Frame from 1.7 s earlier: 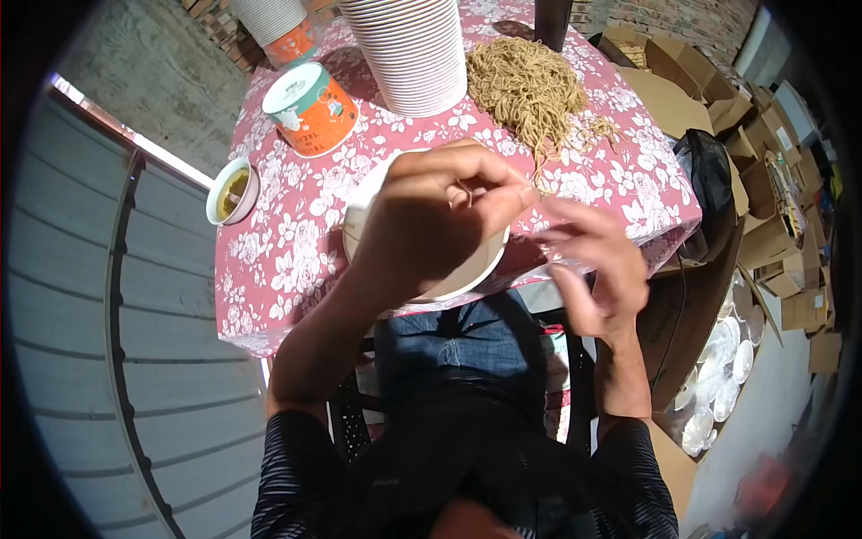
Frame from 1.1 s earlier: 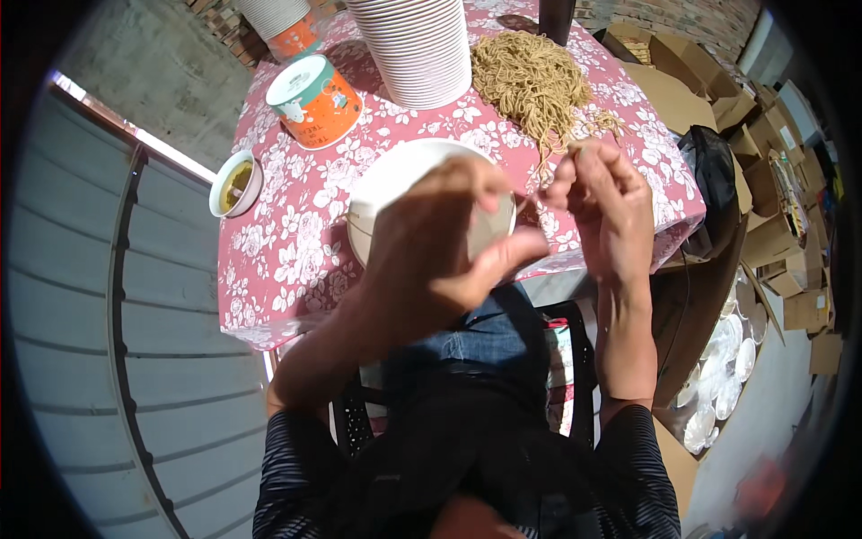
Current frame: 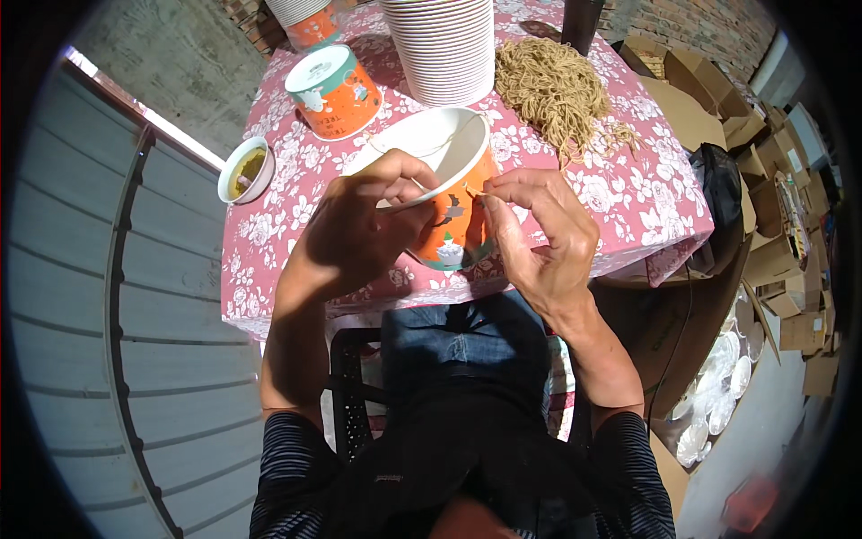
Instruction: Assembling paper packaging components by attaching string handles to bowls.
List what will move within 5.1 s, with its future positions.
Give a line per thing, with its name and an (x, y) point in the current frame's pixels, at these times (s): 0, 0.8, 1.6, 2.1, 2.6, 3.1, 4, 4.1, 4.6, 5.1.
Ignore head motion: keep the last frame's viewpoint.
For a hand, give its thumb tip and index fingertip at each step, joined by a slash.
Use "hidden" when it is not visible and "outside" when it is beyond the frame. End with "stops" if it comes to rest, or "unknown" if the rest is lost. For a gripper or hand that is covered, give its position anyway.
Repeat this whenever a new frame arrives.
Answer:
orange paper bowl with string handle: (431, 186) (429, 186) (437, 184) (433, 181) (418, 189) (416, 189) (420, 190) (420, 190) (420, 190) (402, 192)
piece of tan twine: (465, 127) (465, 129) (471, 129) (463, 129) (438, 149) (436, 148) (444, 152) (444, 152) (442, 151) (428, 153)
left hand: (426, 212)/(429, 188) (432, 218)/(436, 191) (441, 220)/(440, 191) (444, 225)/(458, 180) (464, 218)/(483, 188) (475, 218)/(477, 196) (485, 241)/(494, 227) (484, 239)/(494, 228) (483, 236)/(488, 234) (458, 241)/(448, 202)
right hand: (498, 200)/(503, 192) (509, 202)/(510, 196) (508, 197)/(513, 194) (502, 200)/(505, 195) (496, 218)/(496, 212) (496, 222)/(491, 217) (516, 244)/(513, 239) (514, 246)/(510, 238) (505, 243)/(510, 228) (507, 225)/(510, 215)

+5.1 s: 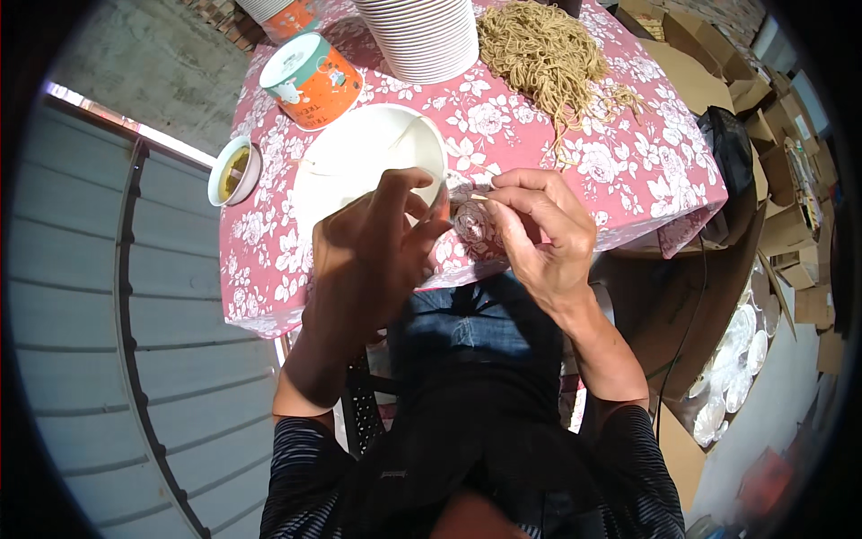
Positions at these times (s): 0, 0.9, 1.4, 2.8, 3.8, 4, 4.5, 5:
orange paper bowl with string handle: (374, 181) (372, 171) (372, 170) (367, 187) (369, 194) (371, 193) (405, 194) (405, 188)
piece of tan twine: (401, 135) (405, 135) (403, 134) (443, 214) (460, 211) (468, 204) (483, 206) (490, 184)
left hand: (441, 228)/(426, 186) (429, 230)/(414, 174) (429, 231)/(413, 168) (394, 169)/(408, 176) (448, 205)/(450, 212) (453, 208)/(454, 212) (463, 196)/(464, 202) (481, 210)/(483, 209)
right hand: (496, 205)/(498, 194) (458, 213)/(462, 206) (455, 211)/(459, 204) (454, 232)/(456, 222) (469, 191)/(479, 185) (469, 186)/(483, 182) (480, 175)/(490, 168) (473, 152)/(479, 145)

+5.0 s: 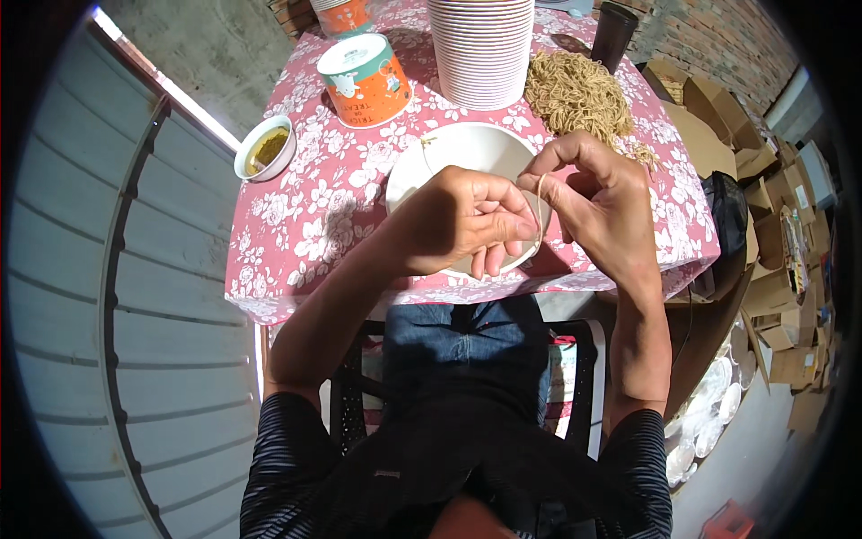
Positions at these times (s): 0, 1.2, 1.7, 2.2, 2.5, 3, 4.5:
orange paper bowl with string handle: (467, 197) (473, 201) (469, 190) (477, 195) (480, 196) (488, 199) (475, 191)
piece of tan twine: (540, 209) (529, 198) (537, 188) (529, 212) (540, 217) (554, 224) (545, 216)
left hand: (528, 230)/(525, 230) (522, 229)/(524, 240) (529, 208)/(530, 225) (527, 203)/(528, 204) (527, 207)/(531, 196) (539, 222)/(545, 204) (534, 218)/(528, 219)
right hand: (534, 180)/(540, 174) (542, 166)/(557, 172) (542, 232)/(542, 197) (555, 224)/(565, 219) (561, 237)/(567, 231) (569, 248)/(573, 244) (564, 216)/(561, 204)

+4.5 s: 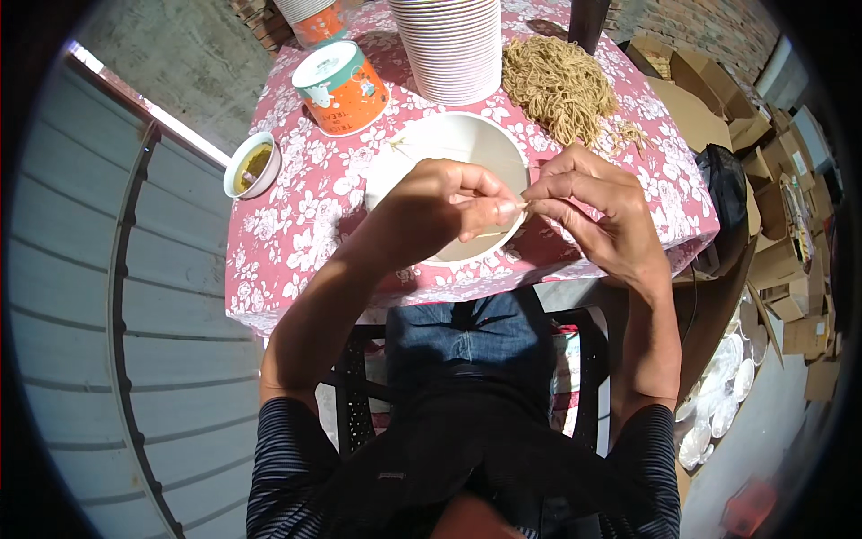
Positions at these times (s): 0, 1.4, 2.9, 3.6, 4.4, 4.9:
orange paper bowl with string handle: (448, 189) (489, 178) (476, 172) (471, 170) stops
piece of tan twine: (523, 206) (557, 202) (550, 193) (545, 198) (536, 203) (535, 201)
left hand: (511, 209)/(508, 211) (553, 209)/(555, 211) (535, 214)/(539, 182) (540, 202)/(539, 189) (526, 189)/(518, 181) (520, 199)/(524, 192)
right hand: (542, 204)/(537, 193) (568, 195)/(576, 184) (558, 208)/(561, 208) (549, 204)/(543, 188) (545, 211)/(546, 209) (543, 207)/(544, 205)

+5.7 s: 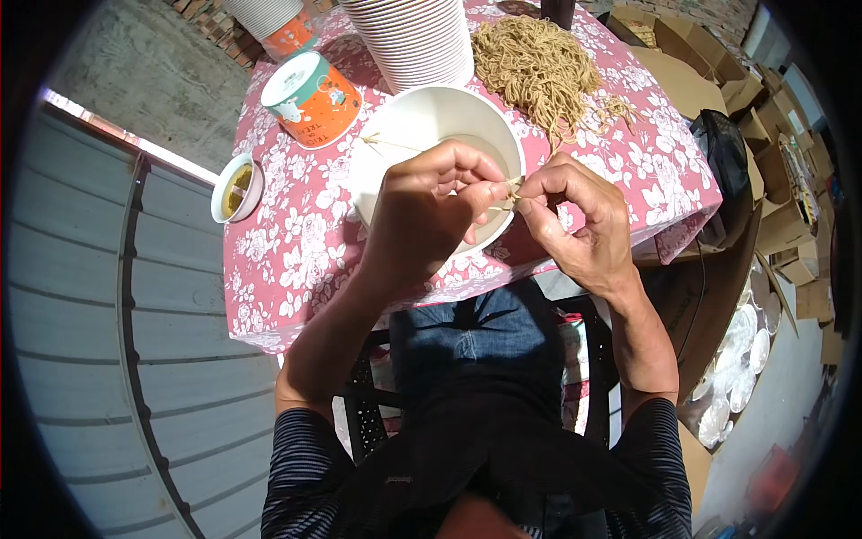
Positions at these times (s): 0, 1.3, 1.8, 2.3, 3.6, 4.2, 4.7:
orange paper bowl with string handle: (438, 170) (433, 165) (436, 164) (431, 162) (422, 166) (446, 155) (469, 157)
piece of tan twine: (513, 193) (513, 176) (522, 174) (513, 177) (521, 202) (518, 206) (511, 194)
left hand: (497, 192)/(492, 182) (501, 168)/(505, 165) (513, 172)/(513, 162) (502, 174)/(502, 157) (504, 224)/(507, 195) (460, 232)/(457, 224) (429, 225)/(434, 221)
right hand: (528, 205)/(530, 200) (522, 185)/(520, 169) (535, 175)/(526, 180) (540, 171)/(531, 180) (533, 197)/(516, 179) (578, 189)/(586, 185) (586, 165)/(583, 151)

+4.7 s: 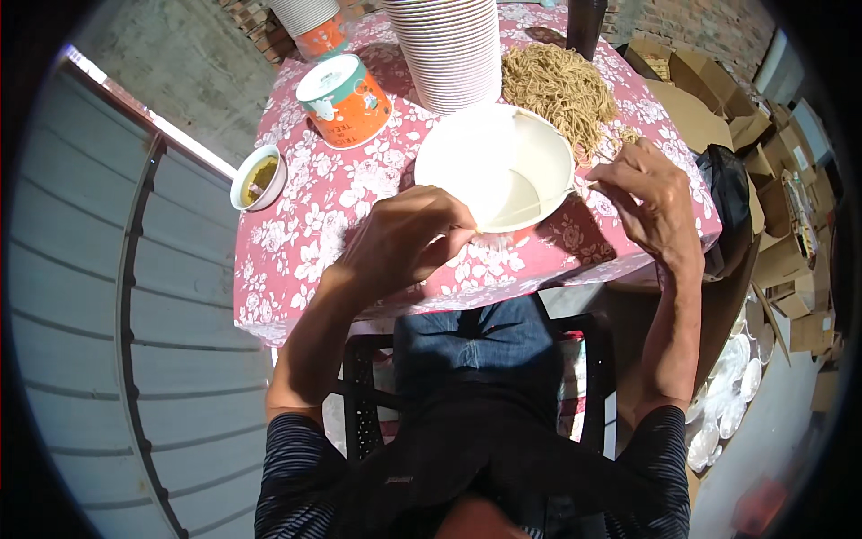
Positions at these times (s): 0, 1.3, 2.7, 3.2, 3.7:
orange paper bowl with string handle: (494, 171) (349, 94) (334, 92) stops
left hand: (454, 230)/(462, 225) (302, 53)/(310, 48) outside outside outside
right hand: (600, 186)/(599, 174) (377, 94)/(398, 71) outside outside outside

